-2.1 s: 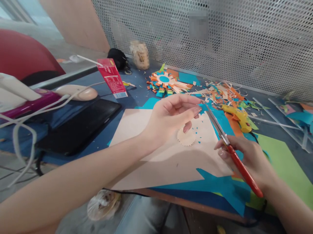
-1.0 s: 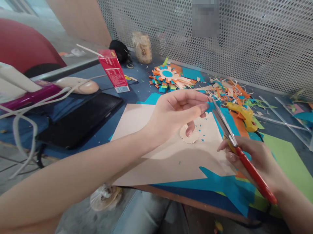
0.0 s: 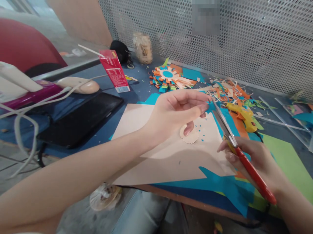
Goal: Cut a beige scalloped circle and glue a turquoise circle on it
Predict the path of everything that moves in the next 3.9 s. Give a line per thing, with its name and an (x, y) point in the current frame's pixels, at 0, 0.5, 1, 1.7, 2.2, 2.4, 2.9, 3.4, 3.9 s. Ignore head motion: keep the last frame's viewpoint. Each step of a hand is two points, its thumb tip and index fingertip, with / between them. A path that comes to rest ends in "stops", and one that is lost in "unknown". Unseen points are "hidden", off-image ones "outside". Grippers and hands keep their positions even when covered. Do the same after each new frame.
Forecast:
small turquoise paper circle: (211, 107) (210, 107) (210, 108) (211, 110) (211, 111) (213, 112) (215, 116) (215, 114) (213, 114)
left hand: (203, 109)/(209, 102) (204, 108)/(209, 103) (205, 109)/(209, 103) (212, 112)/(209, 108) (213, 105)/(206, 110) (211, 110)/(207, 115) (218, 113)/(209, 120) (222, 112)/(208, 121) (217, 113)/(209, 119)

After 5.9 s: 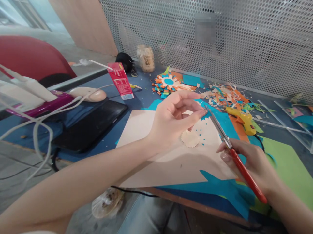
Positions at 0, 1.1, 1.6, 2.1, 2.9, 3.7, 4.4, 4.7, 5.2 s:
scissors with red and yellow handles: hidden (233, 151) (234, 151) (233, 151) (233, 151) (231, 150) (238, 141) (231, 147) (232, 150)
small turquoise paper circle: (206, 112) (207, 112) (207, 112) (206, 112) (208, 116) (211, 121) (206, 116) (205, 111) (205, 110)
left hand: (205, 113)/(202, 100) (205, 114)/(201, 104) (206, 113)/(200, 104) (207, 115)/(201, 104) (211, 117)/(202, 107) (216, 119)/(207, 107) (209, 115)/(206, 104) (205, 112)/(203, 102) (203, 112)/(196, 92)

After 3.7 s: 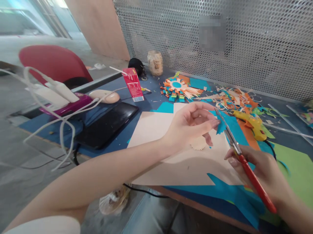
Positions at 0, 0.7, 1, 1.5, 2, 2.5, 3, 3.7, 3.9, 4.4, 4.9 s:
scissors with red and yellow handles: (240, 155) (246, 145) (239, 152) (240, 155) (241, 154) (241, 155) (242, 155) (242, 153) (242, 154) (240, 157) (241, 146)
small turquoise paper circle: (220, 125) (215, 120) (214, 115) (214, 114) (212, 113) (211, 114) (213, 115) (219, 122) (220, 124) (222, 133) (214, 120)
left hand: (225, 123)/(215, 110) (217, 119)/(215, 108) (213, 116)/(212, 106) (211, 116)/(205, 96) (216, 122)/(206, 95) (215, 122)/(208, 97) (216, 123)/(207, 99) (220, 122)/(213, 113) (222, 124)/(215, 113) (225, 130)/(219, 112) (216, 120)/(213, 117)
right hand: (230, 156)/(231, 165) (233, 148)/(232, 157) (227, 152)/(228, 158) (227, 155)/(227, 159) (226, 156)/(228, 161) (226, 156)/(228, 162) (228, 155)/(228, 164) (229, 154)/(228, 163) (228, 155)/(228, 162) (228, 154)/(227, 158) (229, 143)/(237, 154)

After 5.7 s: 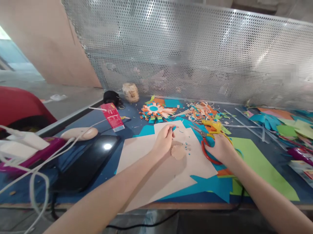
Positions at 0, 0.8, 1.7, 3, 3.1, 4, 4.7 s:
scissors with red and yellow handles: (209, 139) (214, 143) stops
small turquoise paper circle: (174, 129) (181, 144) (186, 143) (193, 148) (193, 149) (189, 150) (190, 149)
left hand: (173, 128)/(177, 129) (176, 146)/(182, 145) (179, 144)/(185, 142) (184, 147)/(191, 145) (184, 146)/(190, 146) (189, 146)/(186, 152) (191, 145)/(186, 150)
right hand: (206, 142)/(211, 141) (200, 153)/(195, 144) (193, 153)/(188, 146) (188, 150)/(197, 156) (188, 151)/(198, 156) (187, 152)/(191, 152) (190, 151)/(193, 152)

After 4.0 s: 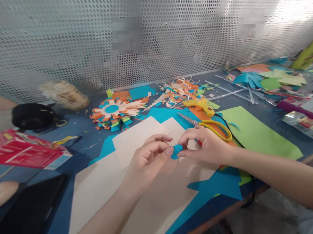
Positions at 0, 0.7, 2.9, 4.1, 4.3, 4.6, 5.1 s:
small turquoise paper circle: (177, 152) (177, 153) (160, 130) (157, 134) (156, 135) (163, 137) (154, 127)
left hand: (174, 148)/(173, 156) (176, 147)/(172, 155) (156, 130)/(157, 126) (147, 136)/(149, 114) (148, 137)/(148, 116) (157, 137)/(156, 122) (152, 128)/(149, 121)
right hand: (175, 155)/(180, 153) (178, 156)/(181, 156) (210, 218)/(181, 215) (161, 148)/(157, 150) (159, 149)/(157, 148) (178, 132)/(182, 128) (186, 120)/(189, 114)

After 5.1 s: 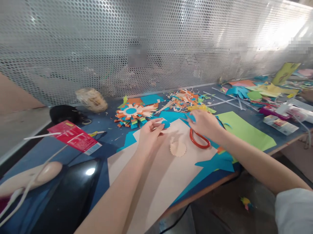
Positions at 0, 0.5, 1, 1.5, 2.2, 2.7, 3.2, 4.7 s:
small turquoise paper circle: (166, 124) (169, 125) (165, 126) (171, 131) stops
yellow hot glue gun: (203, 109) (198, 107) (198, 103) (199, 98) (197, 98) (203, 94) (203, 97) (180, 114)
left hand: (167, 123)/(163, 119) (169, 125)/(166, 123) (167, 124)/(164, 125) (168, 124)/(166, 122) (181, 98)/(180, 99) (178, 98)/(177, 100) (179, 96)/(176, 102) (167, 131)/(167, 121)
right hand: (190, 119)/(192, 116) (197, 111)/(204, 109) unknown

